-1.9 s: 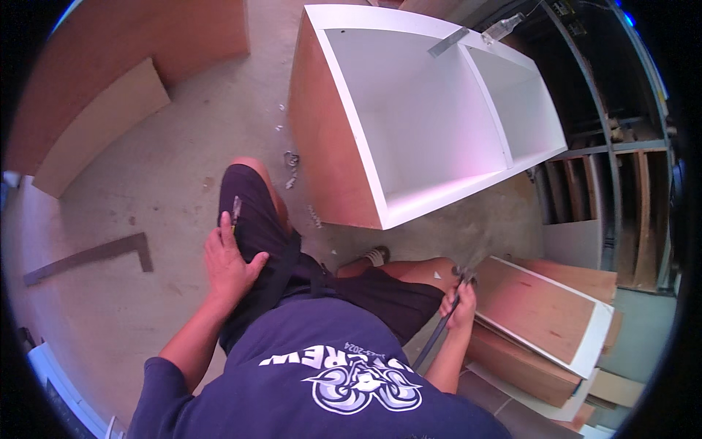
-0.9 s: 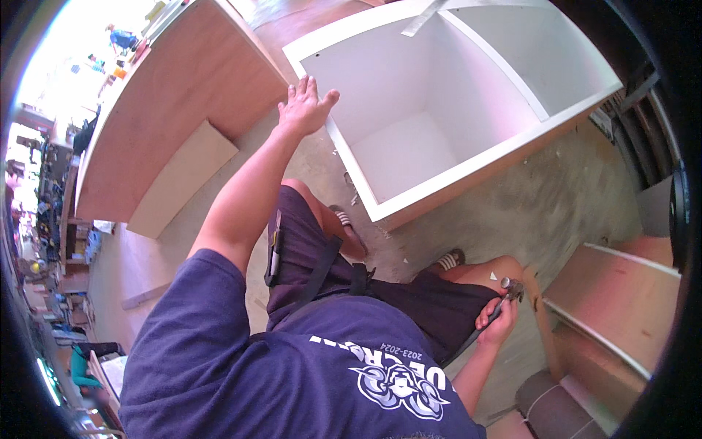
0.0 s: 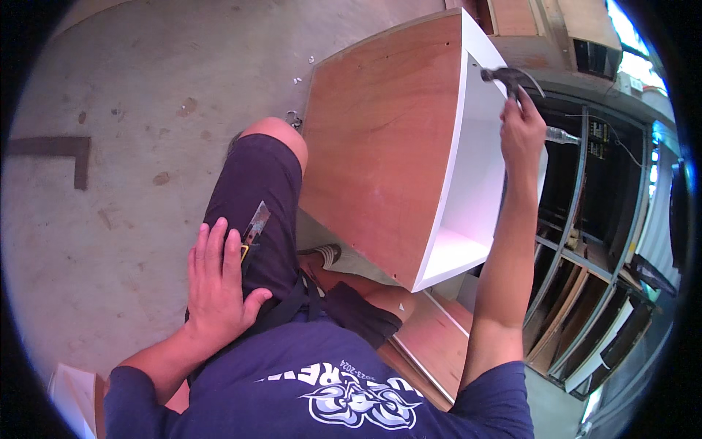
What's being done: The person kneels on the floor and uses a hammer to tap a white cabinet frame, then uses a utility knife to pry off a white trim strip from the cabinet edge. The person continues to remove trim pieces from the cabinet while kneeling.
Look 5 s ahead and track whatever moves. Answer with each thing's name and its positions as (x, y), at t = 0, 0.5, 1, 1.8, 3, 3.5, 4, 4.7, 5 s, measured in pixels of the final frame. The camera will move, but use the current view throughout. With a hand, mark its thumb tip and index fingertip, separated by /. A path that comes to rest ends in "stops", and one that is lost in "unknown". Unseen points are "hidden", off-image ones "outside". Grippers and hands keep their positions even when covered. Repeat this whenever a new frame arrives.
claw hammer with black handle: (513, 93) (497, 65) (500, 66) (390, 348) (419, 383) (400, 399) (421, 356) (424, 326) (423, 342)
black and yellow utility knife: (249, 237) (249, 237) (249, 237) (211, 240) (389, 30) (395, 40) (113, 113) (257, 133) (377, 26)
left hand: (267, 292)/(233, 229) (267, 291)/(229, 230) (268, 290)/(231, 228) (215, 255)/(203, 220) (418, 49)/(381, 30) (413, 61)/(383, 31) (121, 145)/(107, 103) (280, 170)/(250, 141) (391, 58)/(364, 25)
right hand: (511, 104)/(511, 93) (497, 69)/(501, 61) (499, 71)/(500, 63) (390, 335)/(389, 345) (414, 376)/(412, 389) (394, 396)/(387, 405) (410, 345)/(406, 352) (416, 332)/(414, 331) (398, 356)/(395, 357)

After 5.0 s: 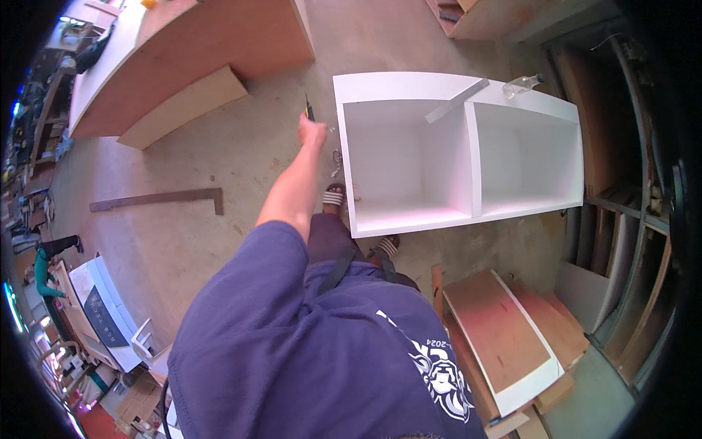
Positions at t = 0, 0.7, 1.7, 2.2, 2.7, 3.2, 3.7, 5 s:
claw hammer with black handle: (442, 307) (400, 338) (461, 225) (461, 217) (458, 218) (391, 241) (447, 269) hidden
black and yellow utility knife: (309, 113) (307, 94) (253, 289) (274, 300) (282, 306) (292, 301) (305, 243) (369, 274)
left hand: (321, 125)/(306, 114) (319, 105)/(306, 97) (263, 294)/(259, 291) (286, 306)/(280, 302) (294, 311)/(287, 306) (303, 306)/(298, 304) (314, 250)/(309, 251) (382, 278)/(370, 278)
right hand: (425, 319)/(425, 321) (389, 334)/(389, 339) (460, 225)/(457, 229) (459, 220)/(457, 224) (455, 222)/(454, 224) (397, 246)/(398, 243) (443, 276)/(448, 274) (493, 286)/(494, 289)

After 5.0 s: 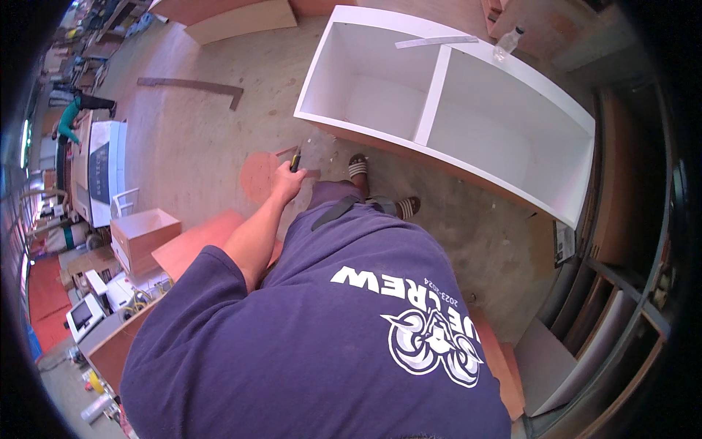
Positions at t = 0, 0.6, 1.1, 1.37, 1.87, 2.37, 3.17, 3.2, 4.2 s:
claw hammer with black handle: hidden hidden hidden (451, 211) (385, 142) (311, 108) (244, 52) (243, 46) outside
black and yellow utility knife: (295, 161) (278, 178) (279, 176) (266, 194) (262, 243) (246, 249) hidden hidden (156, 86)
left hand: (304, 169)/(296, 169) (287, 184)/(281, 185) (287, 183)/(284, 183) (275, 201)/(271, 201) (271, 244)/(269, 250) (254, 246)/(256, 252) (230, 237)/(232, 241) (228, 230)/(229, 235) (160, 84)/(160, 88)
right hand: (439, 278)/(439, 283) (447, 269)/(447, 276) (441, 266)/(445, 272) (450, 245)/(456, 250) (413, 167)/(423, 174) (352, 138)/(361, 149) (276, 74)/(283, 79) (274, 68)/(281, 74) (289, 2)/(299, 8)

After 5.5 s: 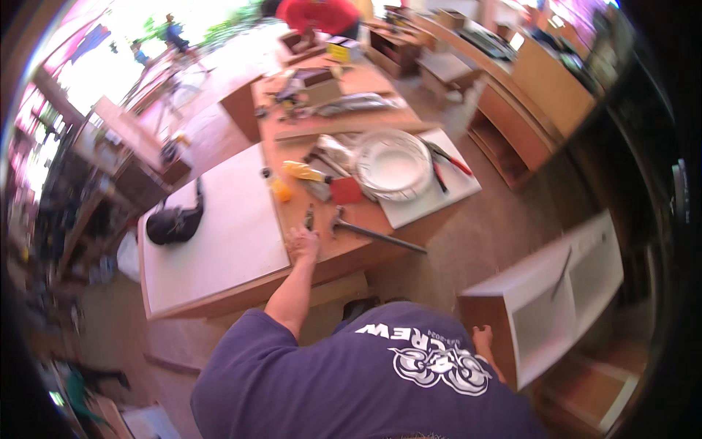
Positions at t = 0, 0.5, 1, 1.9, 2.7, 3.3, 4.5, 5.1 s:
black and yellow utility knife: (309, 221) (325, 242) (325, 242) (325, 242) (325, 242) (325, 242) hidden hidden
long flat metal file: (562, 273) (562, 273) (562, 273) (554, 270) (559, 275) (591, 327) (577, 341) (557, 359)
left hand: (314, 233)/(300, 229) (396, 246)/(396, 224) (502, 328)/(498, 321) (527, 286)/(513, 289) (532, 287)/(531, 290) (560, 357)/(557, 356) (510, 380)/(507, 369) (513, 372)/(500, 373)
right hand: (472, 327)/(481, 326) (429, 393)/(429, 390) (450, 437)/(446, 437) outside (541, 419)/(539, 418) (568, 331)/(565, 323) (586, 351)/(581, 350) (570, 349)/(562, 348)

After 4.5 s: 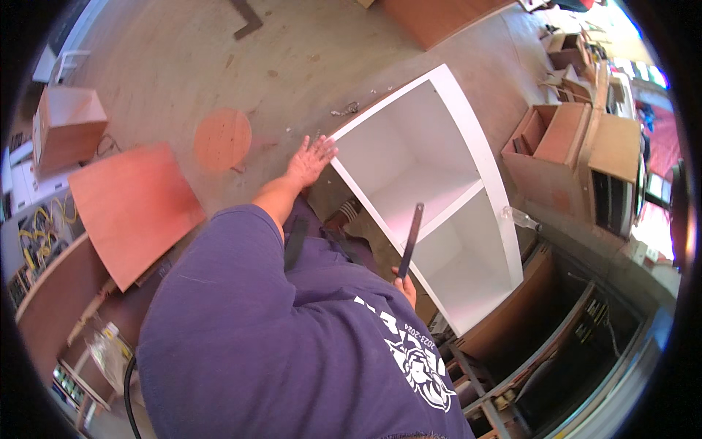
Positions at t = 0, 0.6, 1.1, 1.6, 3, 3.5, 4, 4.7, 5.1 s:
long flat metal file: (411, 241) (382, 204) (344, 181) (340, 174) (334, 171) (335, 171) (335, 172) (331, 165) (326, 160)
left hand: (317, 170)/(335, 148) (334, 159)/(325, 145) (322, 156)/(328, 153) (322, 151)/(330, 157) (320, 151)/(325, 156) (320, 152)/(325, 156) (321, 154)/(326, 158) (317, 150)/(324, 154) (316, 144)/(323, 149)
right hand: (395, 279)/(392, 270) (397, 234)/(391, 222) (370, 208)/(368, 194) (364, 204)/(364, 191) (350, 205)/(357, 198) (350, 205)/(357, 200) (350, 203)/(357, 199) (348, 196)/(354, 189) (344, 189)/(349, 183)

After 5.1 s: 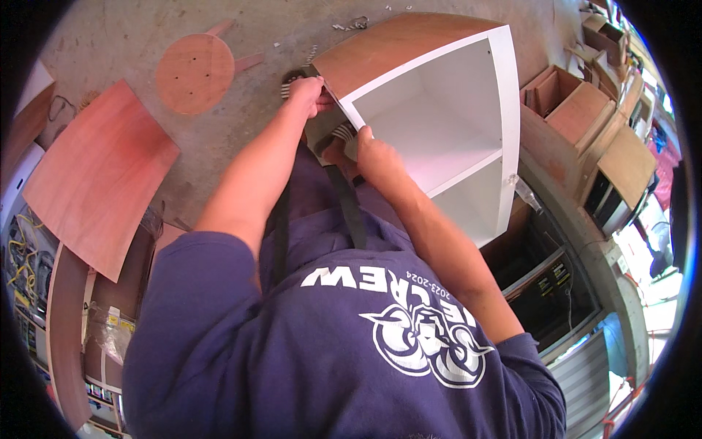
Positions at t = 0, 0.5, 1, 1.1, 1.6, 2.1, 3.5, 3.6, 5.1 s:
long flat metal file: (344, 114) (338, 135) (356, 129) (355, 129) (357, 130) (352, 121) (362, 148) stops
left hand: (321, 76)/(328, 81) (301, 87)/(306, 93) (331, 87)/(335, 87) (330, 88)/(335, 88) (332, 90)/(337, 91) (327, 86)/(331, 87) (330, 110)/(338, 88) (326, 118)/(343, 95) (332, 102)/(339, 99)
right hand: (363, 149)/(368, 142) (369, 183)/(369, 167) (377, 174)/(379, 165) (373, 174)/(378, 166) (382, 171)/(385, 166) (375, 161)/(378, 155) (387, 193)/(390, 186) stops

